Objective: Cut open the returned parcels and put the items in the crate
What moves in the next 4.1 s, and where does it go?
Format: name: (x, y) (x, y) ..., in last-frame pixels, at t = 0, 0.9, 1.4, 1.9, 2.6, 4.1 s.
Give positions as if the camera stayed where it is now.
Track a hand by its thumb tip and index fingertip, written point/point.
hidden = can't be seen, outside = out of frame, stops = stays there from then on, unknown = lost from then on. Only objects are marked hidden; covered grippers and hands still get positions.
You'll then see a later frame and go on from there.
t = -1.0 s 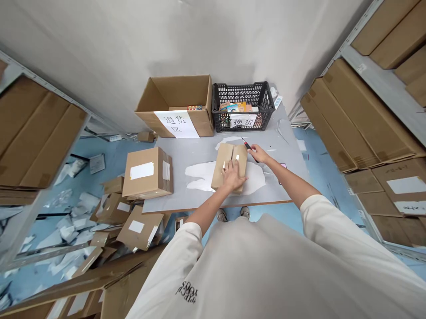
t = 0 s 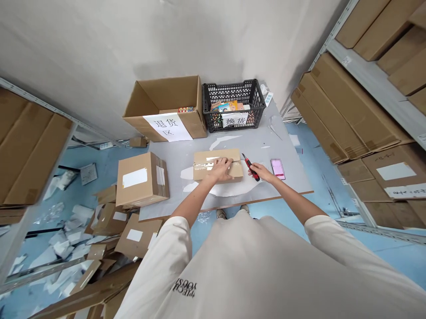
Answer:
red and black utility knife: (251, 167) (252, 162) (255, 164) (253, 164) (256, 158) (253, 163)
left hand: (233, 179)/(234, 161) (233, 180)/(233, 164) (233, 180)/(234, 164) (233, 180)/(234, 165) (227, 159)/(229, 151) (229, 161)/(227, 151)
right hand: (248, 165)/(249, 168) (248, 165)/(252, 165) (249, 167)/(253, 168) (248, 167)/(252, 168) (254, 157)/(255, 161) (254, 167)/(250, 161)

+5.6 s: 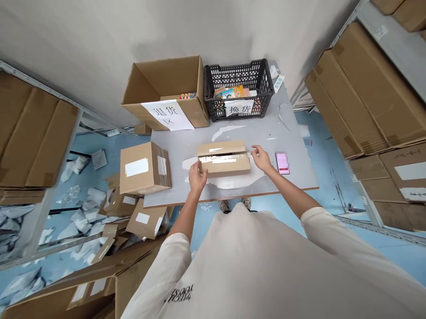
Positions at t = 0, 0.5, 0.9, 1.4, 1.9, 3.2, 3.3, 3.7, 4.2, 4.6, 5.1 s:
pink book: hidden hidden (213, 162) (213, 162) (213, 162) (213, 158) (213, 159) (213, 161) (216, 161) (246, 117) (301, 122)
translucent white wrapping sheet: hidden hidden hidden (220, 158) (220, 158) (221, 157) (221, 157) (220, 159) (222, 159) (233, 125) (276, 122)
left hand: (205, 169)/(199, 159) (205, 172)/(196, 159) (201, 176)/(205, 177) (205, 181)/(217, 168) (205, 181)/(209, 162) (206, 174)/(208, 147) (206, 174)/(208, 147) (207, 174)/(208, 147) (206, 174)/(207, 146) (202, 173)/(206, 147) (198, 173)/(204, 149)
right hand: (252, 151)/(251, 147) (241, 153)/(236, 145) (242, 152)/(236, 145) (239, 130)/(239, 127) (230, 152)/(233, 139) (234, 150)/(232, 149) (228, 152)/(228, 151) (228, 154)/(227, 153) (229, 156)/(228, 154) (263, 112)/(268, 110) (306, 121)/(311, 120)

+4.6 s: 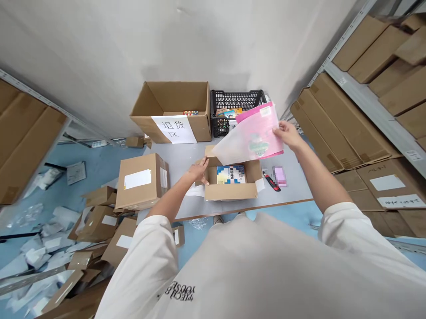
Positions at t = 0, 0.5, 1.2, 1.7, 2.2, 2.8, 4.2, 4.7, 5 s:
pink book: (260, 133) (296, 140) (272, 159) (274, 164) stops
translucent white wrapping sheet: (244, 140) (275, 139) (260, 153) (263, 156) stops
blue, white and yellow book: (231, 175) (231, 175) (231, 175) (231, 175) (232, 175) (235, 175) (276, 157) stops
left hand: (207, 185)/(211, 160) (203, 185)/(209, 162) (203, 186)/(208, 163) (208, 187)/(210, 162) (212, 188)/(211, 160) (212, 187)/(211, 160) (206, 184)/(198, 166) (200, 190)/(196, 168) (206, 199)/(209, 176)
right hand: (269, 130)/(272, 128) (300, 139)/(304, 139) (276, 160)/(278, 159) (262, 143)/(259, 140) (231, 183)/(221, 178) (231, 181)/(227, 181) (279, 160)/(280, 159) (259, 169)/(254, 168) (255, 169)/(249, 172)

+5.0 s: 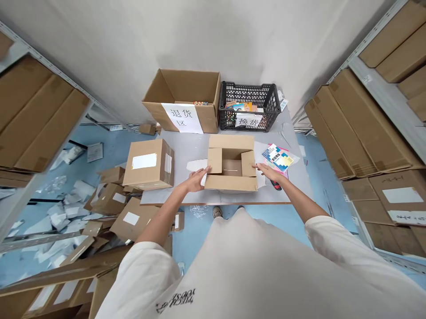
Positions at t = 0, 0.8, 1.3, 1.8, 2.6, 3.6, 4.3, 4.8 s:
small taped cardboard parcel: (231, 163) (229, 152) (203, 146) (199, 146) (195, 144) stops
blue, white and yellow book: (278, 158) (278, 158) (278, 158) (278, 158) (277, 157) (270, 160) (266, 162) (248, 162)
left hand: (204, 188)/(210, 166) (210, 166)/(212, 160) (192, 160)/(191, 152) (196, 165)/(198, 156) (246, 168)/(249, 162) (264, 171)/(264, 168) (262, 161)/(260, 161) (247, 157)/(246, 158)
right hand: (256, 164)/(251, 167) (249, 167)/(250, 163) (222, 148)/(223, 146) (221, 153)/(221, 150) (268, 165)/(267, 163) (276, 165)/(280, 161) (267, 161)/(267, 160) (253, 163)/(252, 159)

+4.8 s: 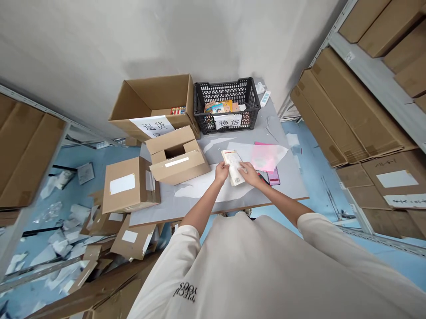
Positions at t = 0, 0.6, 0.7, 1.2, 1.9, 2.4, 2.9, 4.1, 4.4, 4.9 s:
blue, white and yellow book: (234, 167) (236, 163) (236, 161) (231, 162) (230, 154) (229, 143) (228, 122) (225, 107) stops
left hand: (231, 162)/(231, 164) (225, 162)/(223, 160) (229, 161)/(228, 160) (225, 158)/(226, 162) (223, 169)/(221, 164) (220, 157)/(218, 153) (221, 129)/(217, 130) (236, 156)/(234, 155) (243, 161)/(241, 158) (252, 159)/(247, 157)
right hand: (238, 168)/(237, 164) (241, 163)/(244, 162) (239, 163)/(241, 161) (235, 169)/(233, 163) (238, 163)/(241, 160) (236, 154)/(237, 150) (235, 127)/(236, 126) (261, 160)/(261, 157) (267, 162)/(267, 158) (260, 161)/(258, 156)

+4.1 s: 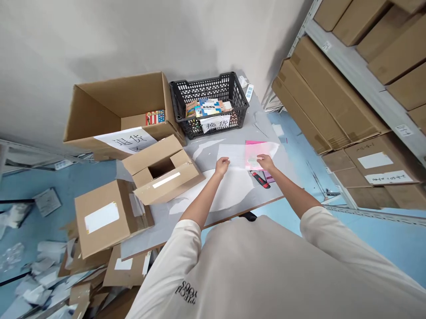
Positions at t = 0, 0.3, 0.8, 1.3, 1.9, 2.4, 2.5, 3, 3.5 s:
translucent white wrapping sheet: (247, 156) (247, 155) (241, 154) (241, 165) (221, 152) (167, 158) (165, 163) (174, 165) hidden
left hand: (230, 161)/(229, 159) (239, 163)/(236, 162) (246, 160)/(240, 158) (246, 158)/(243, 160) (216, 158)/(222, 155) (164, 170)/(166, 163) (162, 173)/(164, 166) (163, 174)/(167, 167) (169, 167)/(175, 159)
right hand: (257, 160)/(256, 157) (261, 160)/(260, 156) (254, 161)/(252, 155) (248, 160)/(243, 158) (226, 156)/(223, 153) (173, 165)/(170, 165) (171, 169)/(167, 168) (173, 173)/(174, 174) (184, 152)/(184, 155)

